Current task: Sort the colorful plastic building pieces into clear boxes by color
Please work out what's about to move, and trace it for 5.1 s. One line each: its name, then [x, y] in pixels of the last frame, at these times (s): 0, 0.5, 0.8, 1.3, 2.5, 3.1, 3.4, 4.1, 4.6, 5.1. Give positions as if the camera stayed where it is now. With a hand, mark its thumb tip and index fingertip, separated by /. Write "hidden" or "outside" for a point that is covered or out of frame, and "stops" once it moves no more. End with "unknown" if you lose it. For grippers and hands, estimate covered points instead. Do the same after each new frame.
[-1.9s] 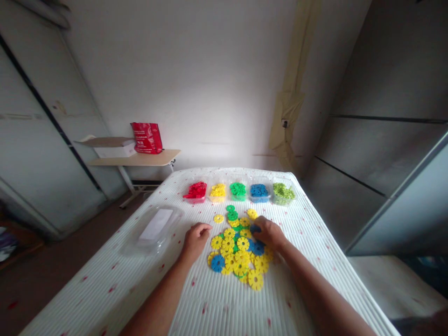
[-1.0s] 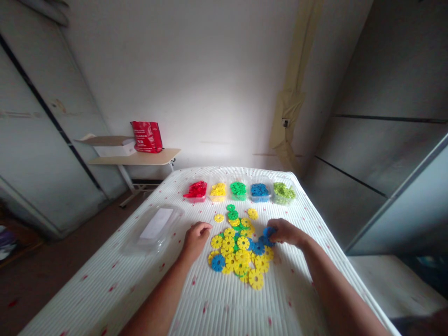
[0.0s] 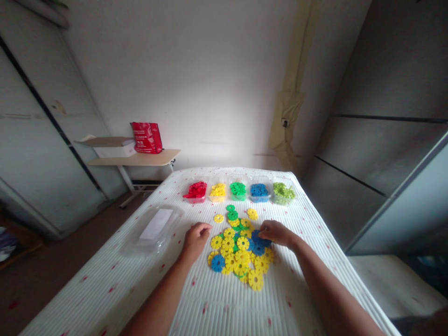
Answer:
blue plastic flower piece: [258, 237] [263, 217] hidden hidden hidden hidden hidden hidden hidden hidden
blue plastic flower piece: [265, 242] [264, 219] hidden hidden hidden hidden hidden hidden hidden hidden
green plastic flower piece: [230, 208] [230, 208] [230, 208] [230, 208] [228, 206] [229, 213] [233, 211] [236, 186] hidden hidden
right hand: [261, 236]/[261, 235] [262, 216]/[263, 215] [266, 187]/[267, 185] [270, 218]/[267, 219] [226, 208]/[230, 206] [229, 217]/[232, 213] [232, 214]/[234, 214] [236, 192]/[237, 188] [258, 207]/[258, 210] [269, 217]/[267, 218]

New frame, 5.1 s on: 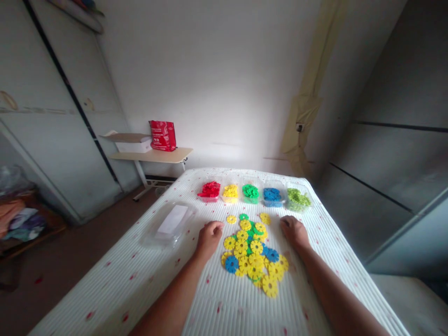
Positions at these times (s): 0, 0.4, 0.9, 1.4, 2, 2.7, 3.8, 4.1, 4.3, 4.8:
yellow plastic flower piece: [231, 219] [231, 219] [232, 217] [242, 221] [239, 217] hidden hidden hidden hidden hidden
left hand: [219, 230]/[224, 226] [226, 220]/[226, 217] [230, 218]/[231, 217] [242, 228]/[245, 220] [238, 216]/[236, 216] [218, 223]/[222, 220] [217, 229]/[221, 227] stops
right hand: [284, 222]/[280, 223] [282, 223]/[280, 225] [282, 223]/[280, 225] [283, 223]/[280, 225] [283, 223]/[280, 225] [282, 222]/[279, 224] [264, 220]/[266, 217] [265, 220]/[267, 218] [264, 220]/[265, 220] unknown

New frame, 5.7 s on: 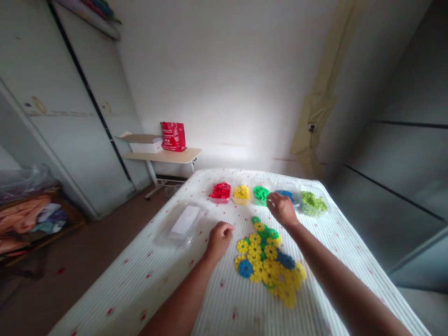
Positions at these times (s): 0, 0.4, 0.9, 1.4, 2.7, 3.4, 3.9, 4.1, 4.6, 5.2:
blue plastic flower piece: [287, 261] [287, 261] [287, 261] [287, 261] [283, 252] [279, 250] [281, 249] [282, 241] hidden hidden
left hand: [228, 232]/[234, 231] [228, 233]/[234, 232] [233, 236]/[238, 237] [236, 242]/[242, 240] [235, 240]/[240, 241] [236, 240]/[241, 241] [236, 240]/[240, 241] [236, 240]/[240, 241] [234, 239]/[240, 239] [239, 251]/[243, 241]
right hand: [269, 201]/[266, 202] [307, 237]/[302, 236] [303, 238]/[299, 240] [296, 249]/[293, 242] [282, 257]/[280, 251] [283, 256]/[281, 247] [285, 252]/[283, 251] [286, 245]/[289, 246] [295, 204]/[297, 199] [304, 234]/[298, 233]

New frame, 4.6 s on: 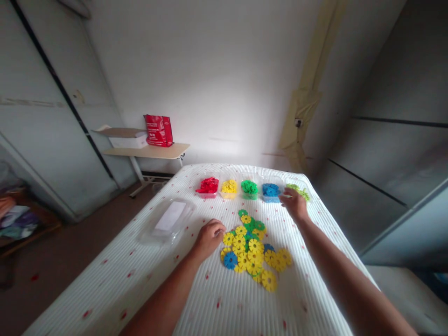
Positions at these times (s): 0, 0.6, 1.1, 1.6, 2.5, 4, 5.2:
yellow plastic flower piece: [228, 239] [227, 236] [229, 234] [237, 238] [239, 228] [228, 186] hidden
yellow plastic flower piece: [239, 242] [239, 242] [239, 242] [240, 242] [240, 230] [230, 187] hidden
left hand: [221, 232]/[226, 232] [226, 244]/[230, 234] [227, 235]/[226, 232] [235, 245]/[239, 234] [237, 229]/[241, 224] [231, 186]/[227, 182] [214, 227]/[219, 225]
right hand: [280, 196]/[282, 191] [287, 224]/[282, 223] [286, 225]/[282, 225] [286, 225]/[282, 225] [286, 225]/[282, 225] [286, 224]/[282, 225] [261, 226]/[263, 224]

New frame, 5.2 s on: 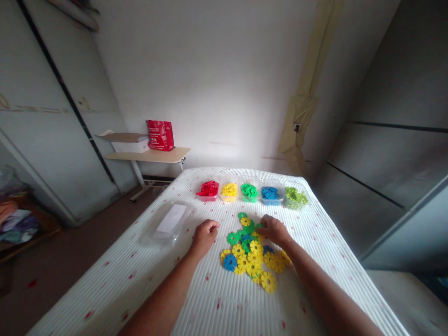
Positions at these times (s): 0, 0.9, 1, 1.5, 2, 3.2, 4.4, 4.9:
green plastic flower piece: [259, 227] [242, 216] [246, 209] [242, 213] [249, 223] hidden hidden hidden
green plastic flower piece: [242, 216] [242, 216] [242, 216] [241, 215] [248, 225] hidden hidden hidden
yellow plastic flower piece: [246, 221] [246, 221] [246, 221] [246, 221] [246, 221] [246, 221] [258, 239] [262, 247]
left hand: [214, 230]/[219, 228] [214, 230]/[220, 228] [214, 230]/[219, 228] [214, 229]/[219, 228] [213, 230]/[219, 228] [213, 230]/[219, 229] [250, 240]/[257, 236] [250, 248]/[255, 242]
right hand: [261, 229]/[262, 227] [246, 219]/[238, 216] [247, 215]/[241, 207] [244, 217]/[241, 212] [254, 229]/[246, 221] [275, 218]/[272, 218] [286, 227]/[283, 228] [286, 226]/[283, 228]

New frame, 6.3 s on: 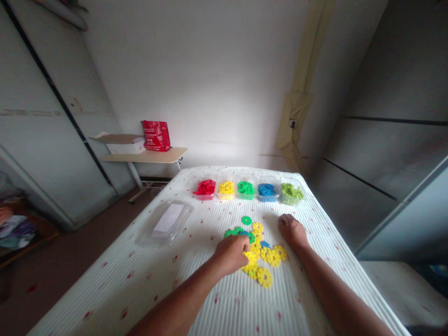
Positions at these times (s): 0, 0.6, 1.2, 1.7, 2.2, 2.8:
yellow plastic flower piece: [249, 257] [229, 212] hidden hidden hidden hidden
green plastic flower piece: [246, 220] [246, 220] [246, 220] [246, 220] [245, 220] [241, 234]
left hand: [240, 259]/[247, 254] [231, 210]/[227, 210] [212, 221]/[216, 220] [203, 228]/[208, 227] stops
right hand: [282, 222]/[279, 224] [282, 222]/[279, 224] [282, 222]/[279, 224] [272, 218]/[270, 219] [244, 223]/[242, 220] [243, 242]/[237, 235]

